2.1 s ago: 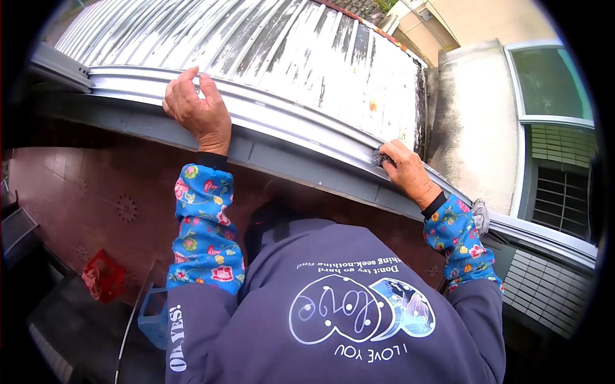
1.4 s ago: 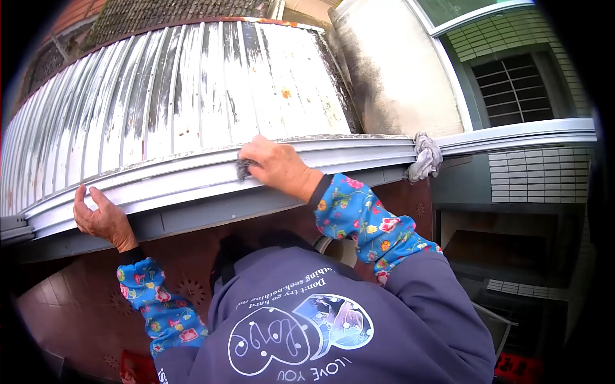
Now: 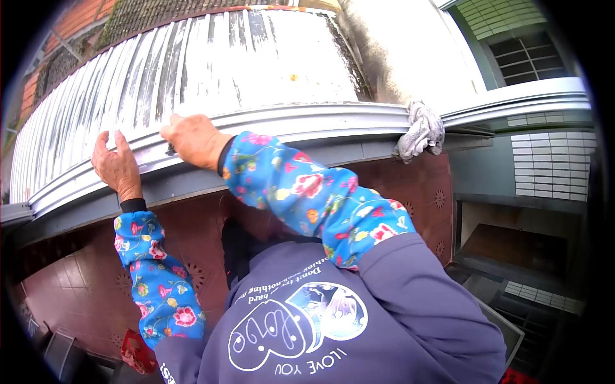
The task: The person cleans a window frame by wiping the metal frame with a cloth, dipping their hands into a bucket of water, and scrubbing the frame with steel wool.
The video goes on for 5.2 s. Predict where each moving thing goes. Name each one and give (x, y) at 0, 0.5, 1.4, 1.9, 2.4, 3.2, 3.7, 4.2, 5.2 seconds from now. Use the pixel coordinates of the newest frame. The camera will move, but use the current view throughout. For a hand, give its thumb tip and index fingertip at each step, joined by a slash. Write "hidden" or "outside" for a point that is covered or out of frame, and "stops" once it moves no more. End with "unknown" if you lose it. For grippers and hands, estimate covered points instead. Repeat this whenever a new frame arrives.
gray steel wool scrubber: (171, 149) (383, 115) (393, 115) (402, 116) (402, 117) (393, 120) (336, 123) (374, 116) (378, 116)
left hand: (118, 132)/(106, 132) (110, 134)/(101, 135) (111, 134)/(101, 134) (112, 136)/(102, 135) (116, 137)/(110, 137) (80, 164)/(78, 158) (85, 161)/(79, 157) (83, 168)/(80, 166) (80, 172)/(79, 169)
right hand: (182, 139)/(178, 135) (385, 116)/(381, 110) (393, 115)/(389, 110) (406, 115)/(402, 113) (400, 118)/(396, 111) (394, 122)/(391, 115) (343, 124)/(335, 114) (386, 116)/(372, 110) (383, 125)/(380, 104)

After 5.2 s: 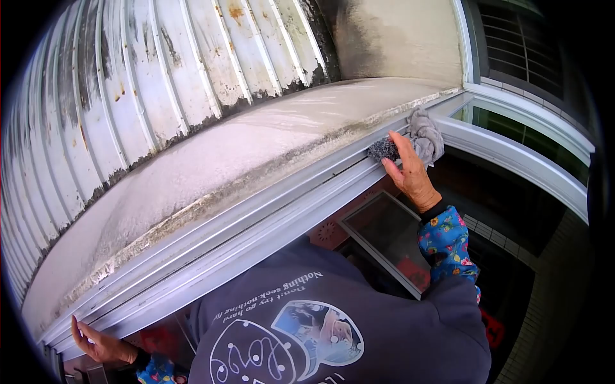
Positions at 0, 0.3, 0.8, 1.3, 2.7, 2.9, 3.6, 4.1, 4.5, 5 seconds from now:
gray steel wool scrubber: (382, 151) (371, 154) (381, 153) (399, 141) (405, 137) (385, 152) (383, 152) (365, 160) (338, 178) (249, 236)
left hand: (76, 324)/(70, 318) (76, 325)/(70, 318) (76, 326)/(71, 319) (77, 328)/(72, 320) (76, 326)/(74, 324) (76, 328)/(74, 325) (75, 326)/(73, 325) (80, 333)/(75, 325) (79, 335)/(75, 326) (82, 340)/(75, 328)
right hand: (386, 162)/(389, 137) (382, 165)/(376, 156) (378, 159)/(384, 144) (400, 143)/(400, 134) (410, 139)/(406, 129) (391, 159)/(385, 146) (387, 157)/(382, 146) (369, 171)/(360, 158) (352, 186)/(343, 173) (275, 240)/(256, 225)

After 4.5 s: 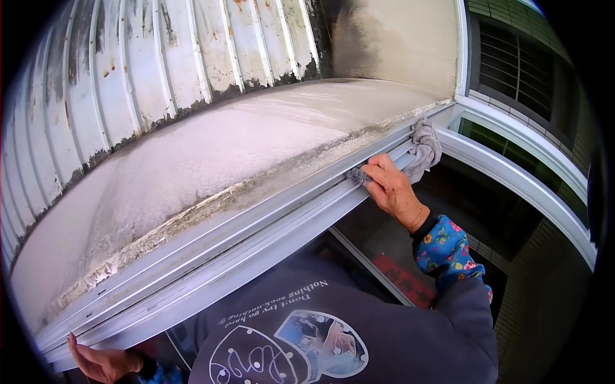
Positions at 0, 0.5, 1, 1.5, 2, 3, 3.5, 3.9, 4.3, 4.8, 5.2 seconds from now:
gray steel wool scrubber: (358, 176) (281, 229) (213, 264) (220, 276) (206, 268) (141, 306) (140, 304) (153, 301) (93, 330) (95, 328) (97, 326)
left hand: (75, 350)/(68, 339) (79, 356)/(70, 343) (84, 360)/(73, 348) (79, 350)/(72, 346) (80, 353)/(71, 344) (83, 356)/(72, 349) (85, 355)/(73, 350) (90, 371)/(72, 363) outside/(75, 373) outside/(77, 377) unknown
right hand: (370, 184)/(364, 171) (307, 233)/(293, 218) (244, 275)/(226, 259) (251, 276)/(212, 272) (234, 270)/(203, 268) (174, 313)/(161, 304) (169, 313)/(161, 310) (179, 311)/(169, 303) (121, 337)/(112, 336) (95, 354)/(85, 349) (117, 340)/(108, 333)

